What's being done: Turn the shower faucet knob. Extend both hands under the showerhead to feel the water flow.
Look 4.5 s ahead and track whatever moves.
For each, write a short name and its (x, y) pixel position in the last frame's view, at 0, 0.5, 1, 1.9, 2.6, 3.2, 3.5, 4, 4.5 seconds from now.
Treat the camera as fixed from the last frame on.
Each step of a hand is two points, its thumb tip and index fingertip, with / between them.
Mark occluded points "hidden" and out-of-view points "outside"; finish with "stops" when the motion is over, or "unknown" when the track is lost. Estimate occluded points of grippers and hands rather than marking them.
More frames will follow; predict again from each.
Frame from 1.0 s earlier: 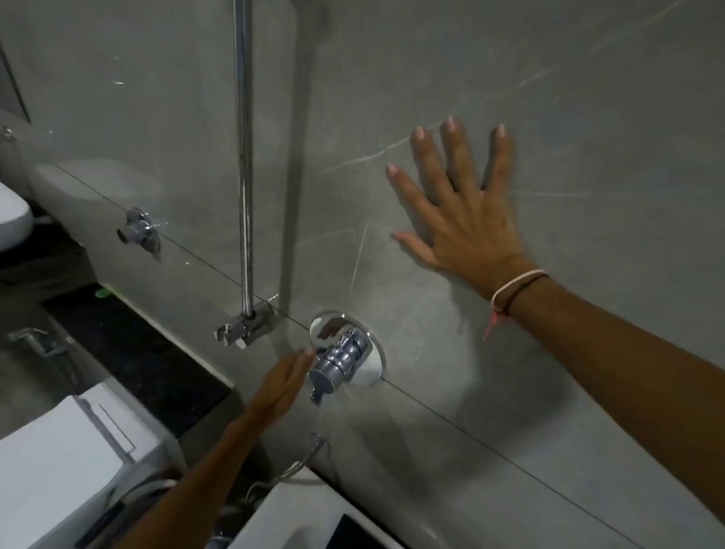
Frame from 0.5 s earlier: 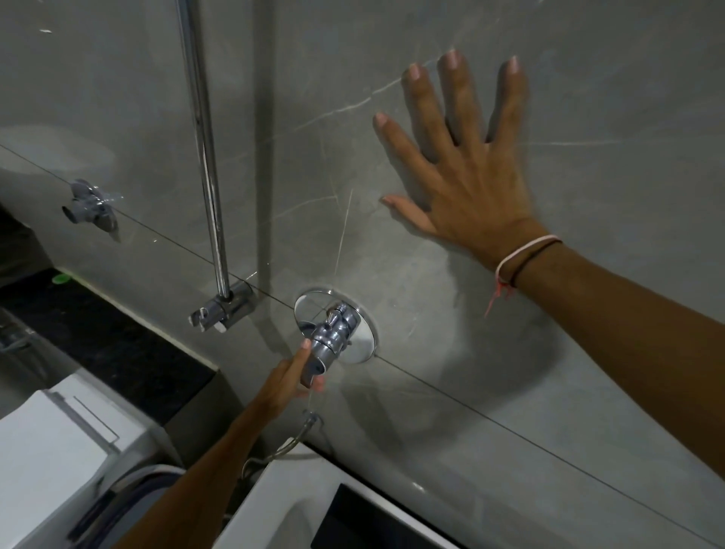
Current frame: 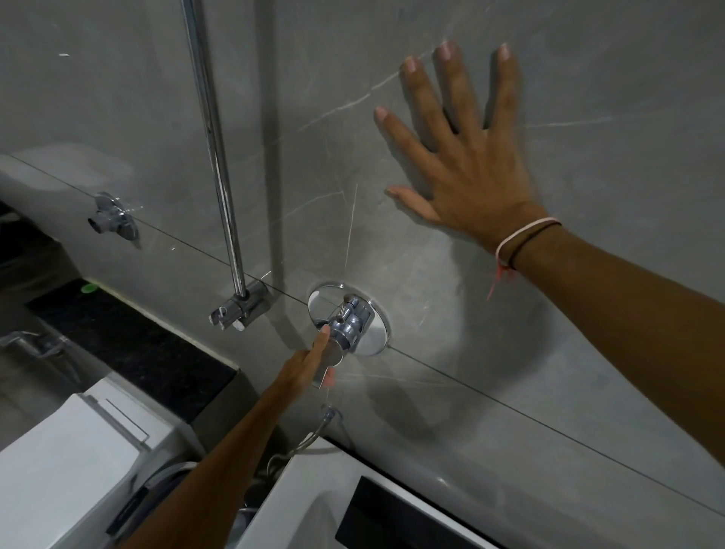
chrome shower faucet knob with lever: (335, 345) (343, 332) (357, 343) (357, 343) (357, 343) (357, 343) (357, 343) hidden hidden
left hand: (328, 328)/(333, 361) (361, 328)/(350, 297) (382, 336)/(365, 302) (383, 376)/(355, 314) (379, 371)/(354, 303) (237, 247)/(149, 126) unknown
right hand: (395, 182)/(392, 90) (397, 181)/(391, 90) (396, 183)/(392, 92) (396, 183)/(392, 92) (396, 181)/(390, 89) (301, 80)/outside unknown

